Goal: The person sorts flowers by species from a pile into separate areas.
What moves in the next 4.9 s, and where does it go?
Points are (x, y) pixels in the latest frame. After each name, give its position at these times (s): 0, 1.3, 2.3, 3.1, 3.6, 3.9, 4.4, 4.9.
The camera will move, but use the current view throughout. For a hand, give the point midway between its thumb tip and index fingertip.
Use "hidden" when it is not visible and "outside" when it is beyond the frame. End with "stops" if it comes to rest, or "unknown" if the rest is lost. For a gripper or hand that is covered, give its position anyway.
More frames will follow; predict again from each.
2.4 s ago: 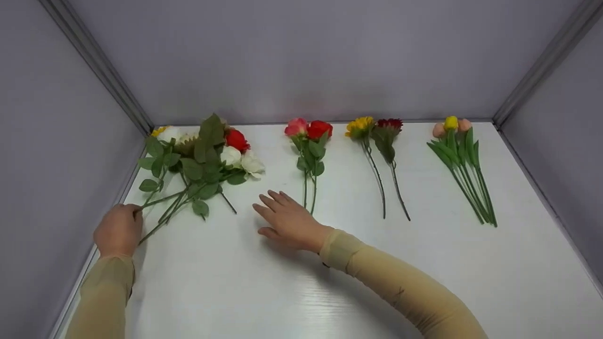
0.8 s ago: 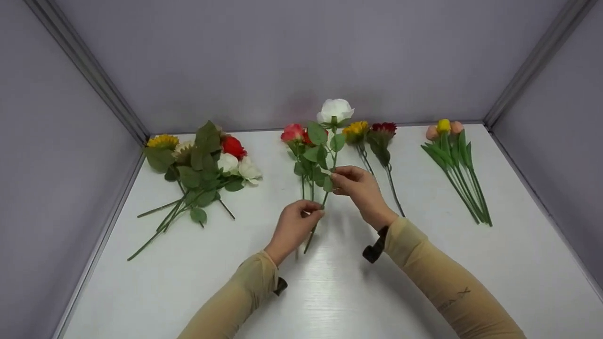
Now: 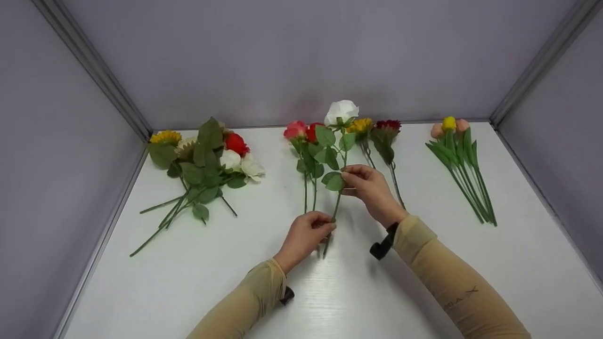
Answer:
white rose: (343, 170) (291, 171) stops
white rose: (188, 198) (188, 198) (188, 198) (189, 199) (189, 200) (187, 198) (194, 185) (278, 178)
left hand: (336, 221) (303, 200) (252, 188) (173, 220) (173, 222) (169, 220) (173, 206) (265, 204)
right hand: (342, 172) (326, 183) (310, 194) (231, 242) (237, 240) unknown

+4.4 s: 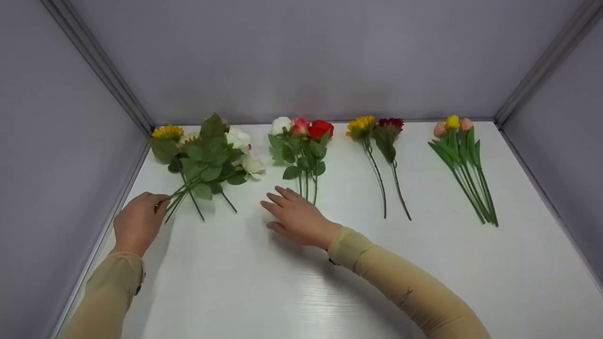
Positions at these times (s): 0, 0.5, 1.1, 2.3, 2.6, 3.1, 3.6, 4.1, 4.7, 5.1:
white rose: (195, 180) (278, 174) (342, 176) (342, 175) (331, 171) (300, 164) (304, 167) stops
left hand: (174, 201) (265, 200) (341, 205) (341, 217) (330, 210) (301, 195) (305, 197) (287, 191) (198, 189) (194, 197)
right hand: (266, 212) (311, 183) (344, 176) (343, 174) (337, 168) (325, 176) (322, 184) (321, 185) (276, 207) (236, 227)

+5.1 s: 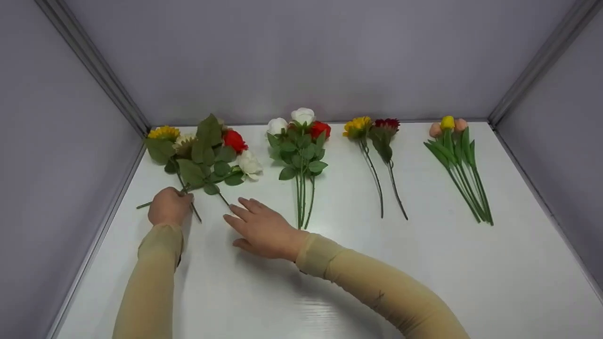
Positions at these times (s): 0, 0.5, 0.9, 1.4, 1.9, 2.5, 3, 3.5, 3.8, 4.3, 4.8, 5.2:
cream sunflower: (203, 172) (203, 172) (203, 172) (203, 172) (202, 174) (197, 173) (195, 162) (298, 167) (332, 167) (346, 167) (348, 165) (357, 163)
left hand: (191, 198) (190, 202) (185, 198) (185, 203) (204, 193) (216, 190) (217, 178) (301, 190) (335, 198) (346, 217) (349, 214) (359, 212)
right hand: (233, 228) (232, 230) (244, 223) (249, 223) (250, 225) (256, 224) (275, 202) (313, 168) (329, 166) (343, 166) (346, 169) (356, 168)

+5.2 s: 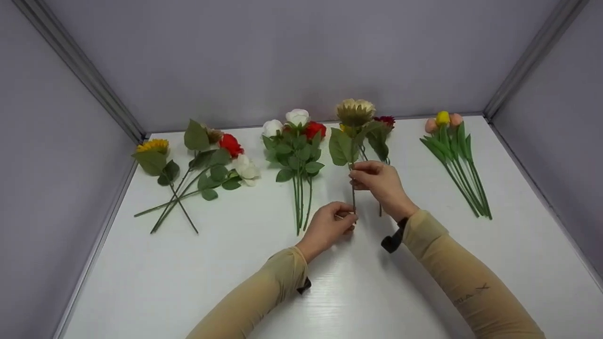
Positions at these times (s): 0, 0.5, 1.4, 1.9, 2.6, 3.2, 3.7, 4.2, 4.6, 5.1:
cream sunflower: (352, 163) (384, 162) (385, 171) stops
cream sunflower: (186, 176) (186, 176) (186, 176) (186, 176) (186, 176) (185, 176) (178, 171) (214, 163) (302, 170) (335, 184)
left hand: (357, 212) (365, 231) (362, 230) (319, 207) (176, 195) (173, 202) (166, 199) (219, 190) (299, 206) (332, 218)
right hand: (352, 168) (383, 165) (390, 165) (361, 168) (265, 222) (239, 238) (252, 229) (281, 191) (313, 168) (330, 186)

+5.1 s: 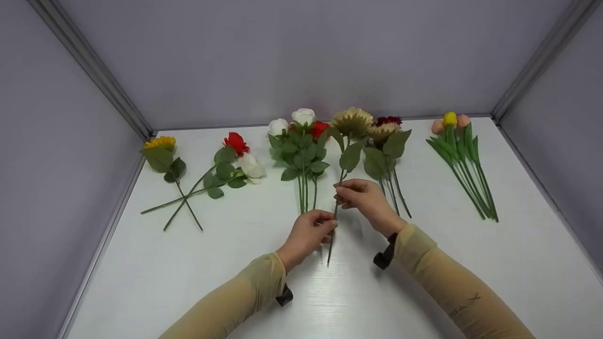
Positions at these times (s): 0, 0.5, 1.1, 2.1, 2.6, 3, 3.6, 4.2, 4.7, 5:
cream sunflower: (340, 184) (345, 182) (406, 159) (400, 171) stops
left hand: (337, 218) (349, 221) (375, 234) unknown
right hand: (335, 186) (344, 185) (401, 160) (397, 172) (408, 162) (385, 156) (298, 216) (260, 230) (266, 229) (269, 228)

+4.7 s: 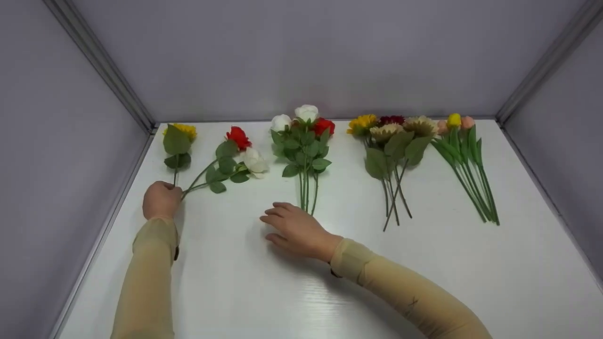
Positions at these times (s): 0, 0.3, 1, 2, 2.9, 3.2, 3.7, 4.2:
yellow sunflower: (175, 175) (179, 176) (229, 163) (343, 180) (361, 171) (406, 158) (423, 164) (417, 166)
left hand: (179, 188) (182, 188) (236, 177) (343, 207) (363, 223) (381, 237) (394, 244) (393, 250)
right hand: (265, 225) (269, 223) (303, 187) (340, 184) (361, 177) (404, 163) (421, 164) (415, 166)

